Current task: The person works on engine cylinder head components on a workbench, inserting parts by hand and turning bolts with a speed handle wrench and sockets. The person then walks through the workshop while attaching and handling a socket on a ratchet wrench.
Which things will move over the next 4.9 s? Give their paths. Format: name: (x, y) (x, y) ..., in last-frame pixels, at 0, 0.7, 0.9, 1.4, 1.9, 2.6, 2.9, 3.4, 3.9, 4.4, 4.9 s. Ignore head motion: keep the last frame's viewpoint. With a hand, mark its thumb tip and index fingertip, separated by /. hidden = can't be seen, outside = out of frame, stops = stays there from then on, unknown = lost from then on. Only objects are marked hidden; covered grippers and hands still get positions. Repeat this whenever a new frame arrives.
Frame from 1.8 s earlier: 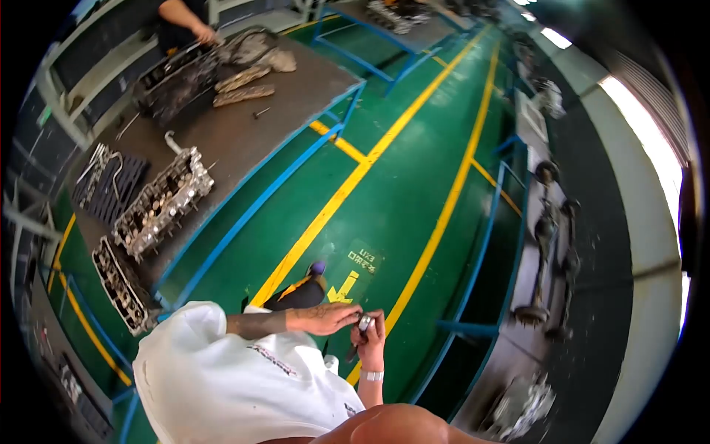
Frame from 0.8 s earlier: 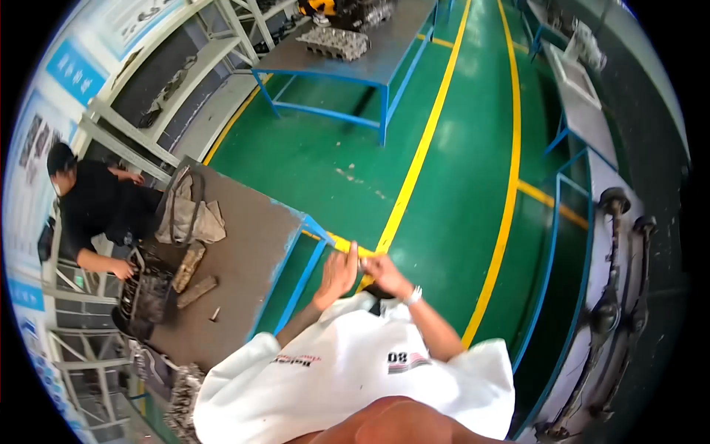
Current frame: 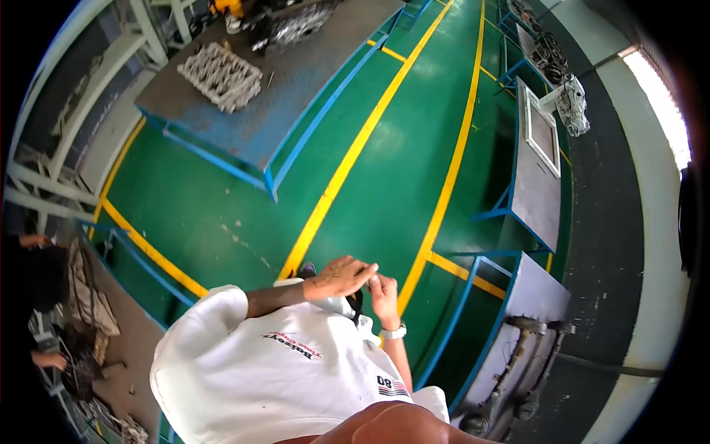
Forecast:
ratchet wrench with black grip: (369, 284) (444, 52) (410, 27) outside outside outside stops
small chrome socket: hidden (363, 36) (357, 17) outside outside hidden hidden hidden hidden hidden hidden
left hand: (370, 271)/(365, 273) (362, 33)/(367, 41) (354, 13)/(358, 16) outside outside outside outside outside outside stops
right hand: (369, 274)/(367, 285) (449, 44)/(442, 54) (415, 20)/(411, 25) outside outside (356, 0)/outside stops

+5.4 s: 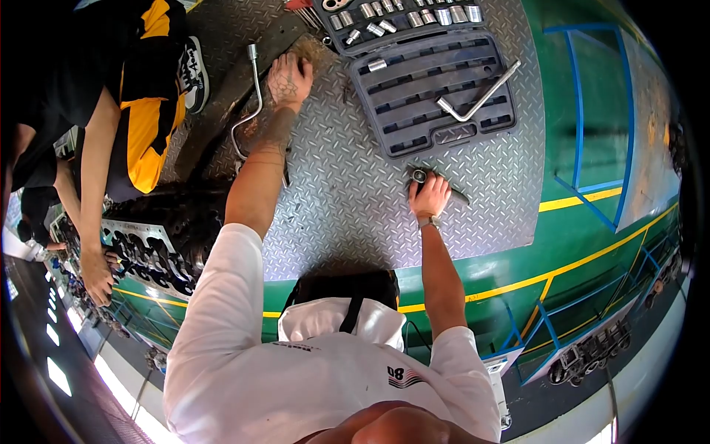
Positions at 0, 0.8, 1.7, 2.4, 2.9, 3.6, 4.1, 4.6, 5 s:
left hand: (304, 60)/(295, 62) (305, 60)/(295, 61) (307, 60)/(298, 60) (304, 60)/(295, 61) (304, 60)/(294, 60) (287, 62)/(277, 54) (282, 62)/(269, 55) (278, 61)/(264, 53) (282, 59)/(270, 56)

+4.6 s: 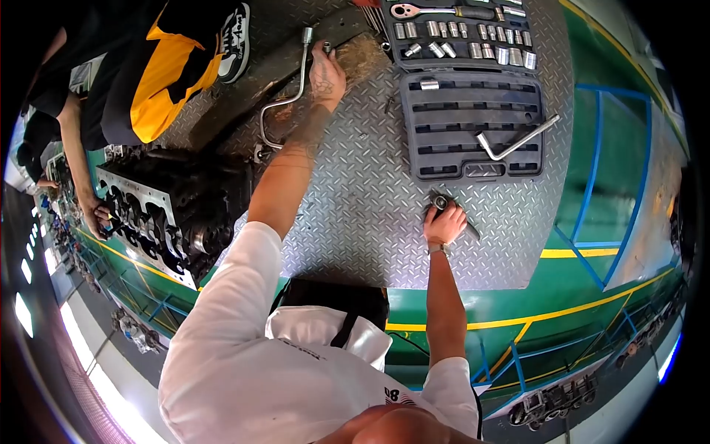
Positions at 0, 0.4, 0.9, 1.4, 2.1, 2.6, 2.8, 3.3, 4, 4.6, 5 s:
left hand: (334, 53)/(323, 40) (338, 51)/(327, 45) (343, 50)/(334, 46) (343, 49)/(334, 46) (341, 51)/(333, 49) (343, 58)/(338, 53) (347, 48)/(337, 46) (341, 50)/(331, 45) (345, 51)/(340, 46) (346, 51)/(332, 43) (348, 51)/(337, 48)

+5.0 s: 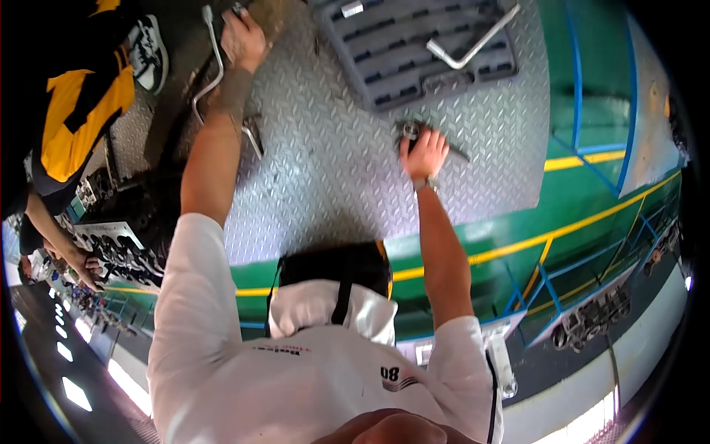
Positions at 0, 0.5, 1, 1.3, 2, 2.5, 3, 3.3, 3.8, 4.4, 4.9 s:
ratchet wrench with black grip: (435, 142) (409, 129) (324, 247) (285, 302) (236, 372) (188, 360) (168, 351) (156, 348) (140, 334) (125, 324) (109, 319)
small chrome socket: (237, 10) (425, 362) hidden hidden hidden (187, 366) hidden hidden hidden hidden hidden
left hand: (247, 10)/(237, 13) (403, 369)/(378, 335) outside outside (246, 384)/(251, 384) (186, 368)/(188, 364) (169, 353)/(171, 349) (156, 351)/(159, 346) (140, 335)/(143, 331) (125, 325)/(126, 324) (110, 322)/(112, 323)
right hand: (407, 136)/(424, 125) (408, 139)/(424, 130) (394, 139)/(413, 134) (307, 202)/(319, 191) (232, 375)/(238, 369) (183, 361)/(190, 357) (165, 352)/(167, 347) (155, 349)/(155, 345) (140, 334)/(139, 333) (124, 325)/(125, 322) (110, 322)/(110, 320)

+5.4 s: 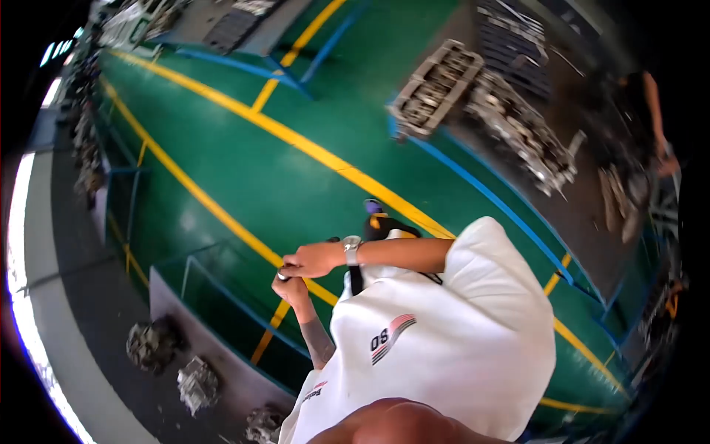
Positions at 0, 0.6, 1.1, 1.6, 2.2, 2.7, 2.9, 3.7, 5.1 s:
ratchet wrench with black grip: (304, 260) (157, 179) (149, 105) (132, 85) (137, 55) (141, 45) (136, 49) (169, 77) outside
left hand: (293, 264)/(293, 266) (178, 172)/(179, 177) (141, 107)/(140, 110) (131, 80)/(131, 82) (138, 54)/(138, 55) (139, 48)/(140, 46) (141, 42)/(141, 40) (176, 65)/(178, 64) outside
right hand: (290, 269)/(300, 267) (143, 175)/(139, 171) (146, 93)/(155, 102) (131, 69)/(134, 82) (135, 45)/(139, 55) (142, 41)/(145, 41) (134, 47)/(135, 52) (173, 77)/(171, 77) outside

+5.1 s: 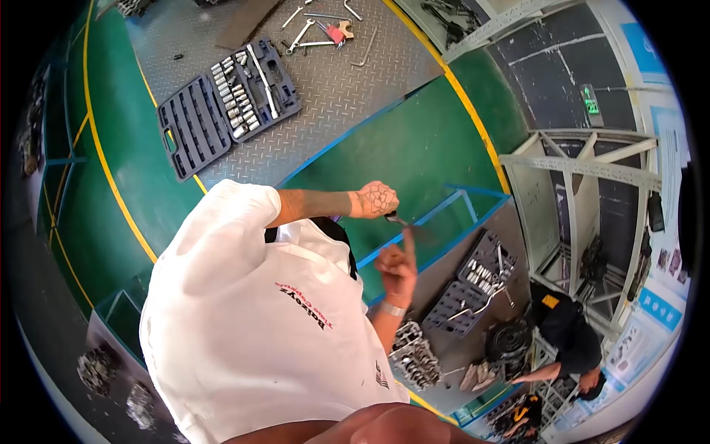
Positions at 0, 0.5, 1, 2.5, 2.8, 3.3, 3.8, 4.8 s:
ratchet wrench with black grip: (408, 225) (508, 120) (542, 44) outside outside outside outside outside
small chrome socket: hidden hidden (513, 80) outside outside outside outside hidden
left hand: (390, 206)/(385, 203) (451, 146)/(449, 142) (510, 78)/(506, 75) outside outside outside outside outside
right hand: (392, 264)/(395, 230) (471, 176)/(464, 143) (521, 101)/(504, 88) outside outside outside outside outside

